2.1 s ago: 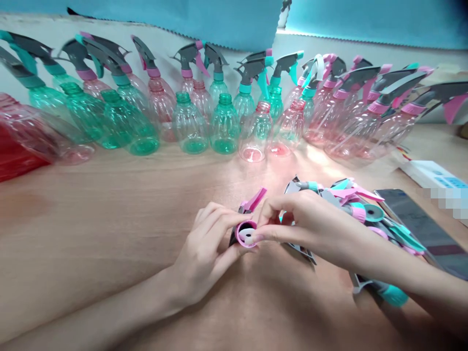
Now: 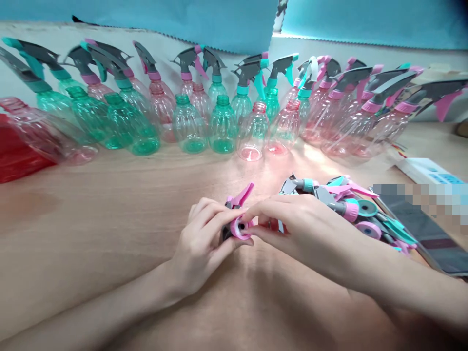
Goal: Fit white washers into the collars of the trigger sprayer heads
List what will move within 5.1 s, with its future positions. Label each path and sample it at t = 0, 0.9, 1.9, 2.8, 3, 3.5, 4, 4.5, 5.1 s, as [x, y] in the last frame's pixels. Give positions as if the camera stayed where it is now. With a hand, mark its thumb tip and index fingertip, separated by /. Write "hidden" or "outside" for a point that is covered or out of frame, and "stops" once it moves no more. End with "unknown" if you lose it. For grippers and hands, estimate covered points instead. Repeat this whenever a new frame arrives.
pink and grey sprayer head: [235, 220] [167, 196] [169, 187] stops
teal and grey sprayer head: [306, 221] [306, 221] [254, 212] [249, 235] [246, 233] [241, 223] [238, 228] [237, 226] [238, 233]
white washer: [242, 228] [175, 197] [178, 194] stops
white washer: hidden hidden [258, 211] [251, 240] [251, 238] [251, 234] [252, 230] [247, 229] [251, 235]
left hand: [250, 236]/[249, 216] [181, 202]/[180, 184] [257, 219]/[266, 203] [251, 252]/[252, 231] [249, 249]/[252, 231] [246, 238]/[254, 214] [252, 249]/[254, 218] [248, 243]/[250, 219] [249, 244]/[250, 226]
right hand: [255, 230]/[247, 231] [275, 194]/[267, 185] [283, 196]/[275, 194] [267, 247]/[268, 243] [272, 244]/[272, 242] [269, 243]/[271, 253] [271, 233]/[275, 236] [255, 239]/[275, 236] [266, 246]/[264, 246]

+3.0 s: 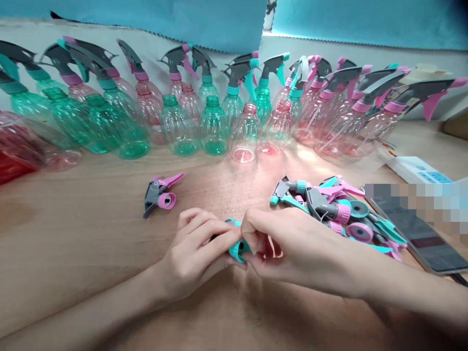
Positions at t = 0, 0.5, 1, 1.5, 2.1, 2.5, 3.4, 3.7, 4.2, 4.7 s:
teal and grey sprayer head: [234, 246] [228, 234] [225, 240] [224, 239] [226, 245] [225, 251] [211, 218] [211, 219] [221, 243] [220, 241]
white washer: [241, 247] [241, 243] [242, 239] [237, 238] [241, 244] [244, 247] [248, 252] [247, 240] [238, 237] [236, 238]
left hand: [239, 260]/[242, 239] [236, 247]/[244, 222] [242, 259]/[244, 227] [237, 254]/[240, 227] [239, 254]/[240, 234] [248, 267]/[241, 234] [228, 226]/[223, 208] [227, 225]/[223, 208] [242, 251]/[243, 228] [242, 249]/[242, 227]
right hand: [263, 253]/[262, 253] [260, 252]/[261, 264] [262, 241]/[266, 245] [245, 249]/[265, 246] [257, 255]/[254, 257] [249, 244]/[254, 241] [250, 252]/[250, 248] [250, 242]/[247, 246] [244, 237]/[253, 232] [249, 239]/[242, 236]

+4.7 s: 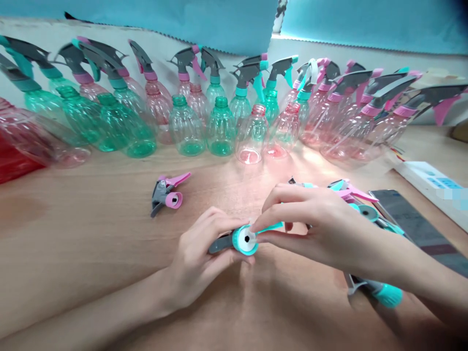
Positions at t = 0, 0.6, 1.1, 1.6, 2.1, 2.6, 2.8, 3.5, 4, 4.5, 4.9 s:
teal and grey sprayer head: [235, 241] [232, 237] [236, 244] [233, 240] [224, 244] [137, 256] [125, 260] [138, 238] stops
teal and grey sprayer head: [293, 190] [293, 190] [293, 190] [293, 190] [293, 190] [293, 190] [293, 190] [303, 192] [272, 198] [255, 269] [247, 273]
white washer: [247, 239] [244, 235] [248, 243] [244, 237] [234, 241] [150, 259] [140, 257] hidden hidden [149, 248] [149, 248]
left hand: [253, 249]/[254, 228] [251, 249]/[253, 224] [253, 253]/[258, 235] [253, 256]/[253, 225] [235, 250]/[241, 229] [153, 265]/[156, 247] [147, 267]/[146, 235] [304, 198]/[299, 186] [274, 194]/[278, 192] [251, 258]/[262, 247] [266, 281]/[262, 253]
right hand: [261, 240]/[253, 237] [260, 240]/[249, 238] [260, 245]/[256, 247] [261, 242]/[256, 247] [267, 242]/[256, 248] [267, 255]/[260, 253] [269, 257]/[261, 242] [337, 186]/[318, 176] [327, 189]/[312, 179] [280, 250]/[286, 247] [268, 260]/[276, 249]

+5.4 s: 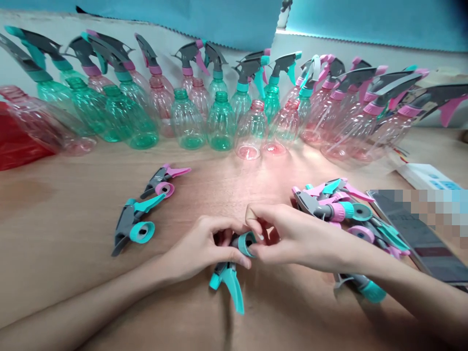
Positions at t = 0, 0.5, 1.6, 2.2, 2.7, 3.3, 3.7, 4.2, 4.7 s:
teal and grey sprayer head: [230, 256] [231, 250] [230, 244] stops
white washer: [249, 243] [250, 236] [246, 227] [249, 228] [251, 226] [257, 201] [245, 224] stops
left hand: [252, 265]/[253, 245] [249, 254]/[250, 240] [245, 240]/[245, 230] [245, 242]/[247, 231] [252, 247]/[248, 231] [247, 241]/[244, 224] stops
right hand: [253, 260]/[266, 242] [257, 258]/[262, 240] [256, 239]/[258, 234] [258, 234]/[259, 230] [254, 228]/[256, 220] [264, 202]/[263, 203] [256, 217]/[254, 221] [258, 225]/[248, 223] [258, 229]/[243, 211]

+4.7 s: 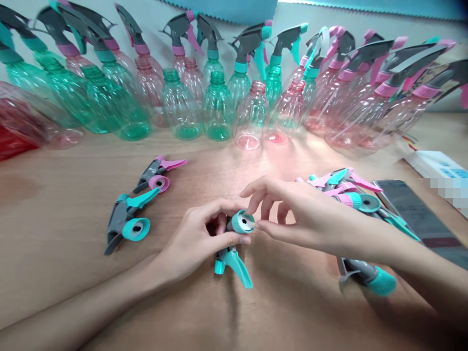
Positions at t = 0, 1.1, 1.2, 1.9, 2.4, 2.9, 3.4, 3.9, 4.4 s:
teal and grey sprayer head: [230, 241] [231, 242] [231, 243] [231, 240] [230, 248] [224, 250] [228, 247] [215, 281] [143, 229]
white washer: [245, 221] [247, 224] [249, 225] [241, 221] [251, 232] [246, 235] [249, 230] [236, 255] hidden
left hand: [249, 240]/[244, 218] [251, 240]/[246, 224] [252, 242]/[248, 224] [250, 240]/[246, 222] [251, 253]/[251, 235] [247, 260]/[246, 244] [249, 253]/[252, 230] [235, 275]/[242, 249] [167, 220]/[181, 201]
right hand: [260, 225]/[243, 206] [255, 229]/[240, 193] [259, 232]/[240, 194] [253, 223]/[239, 202] [262, 234]/[245, 216] [262, 233]/[254, 231] [264, 231]/[253, 221] [260, 252]/[247, 245] [256, 252]/[246, 228]

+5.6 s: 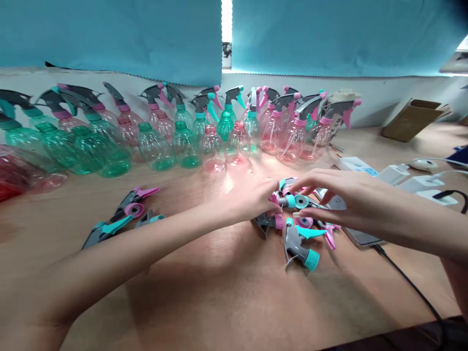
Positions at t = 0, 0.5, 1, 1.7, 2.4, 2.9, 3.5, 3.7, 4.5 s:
pink and grey sprayer head: [267, 198] [202, 242] [190, 255] [192, 246] [194, 239] [187, 236] [191, 238] [191, 237] [194, 241]
white washer: hidden [207, 241] [203, 254] [199, 246] [198, 244] [195, 241] [194, 242] [194, 241] [198, 247]
left hand: [284, 211]/[274, 202] [214, 253]/[213, 232] [212, 263]/[208, 259] [204, 254]/[207, 252] [213, 264]/[208, 239] [206, 255]/[203, 233] [208, 257]/[206, 236] [209, 258]/[205, 240] [211, 260]/[209, 247]
right hand: [300, 214]/[288, 196] [233, 229]/[237, 224] [207, 248]/[209, 253] [207, 251]/[208, 246] [205, 243]/[209, 241] [213, 247]/[217, 262] [201, 239]/[199, 244] [201, 244]/[200, 250] [200, 246]/[200, 256]

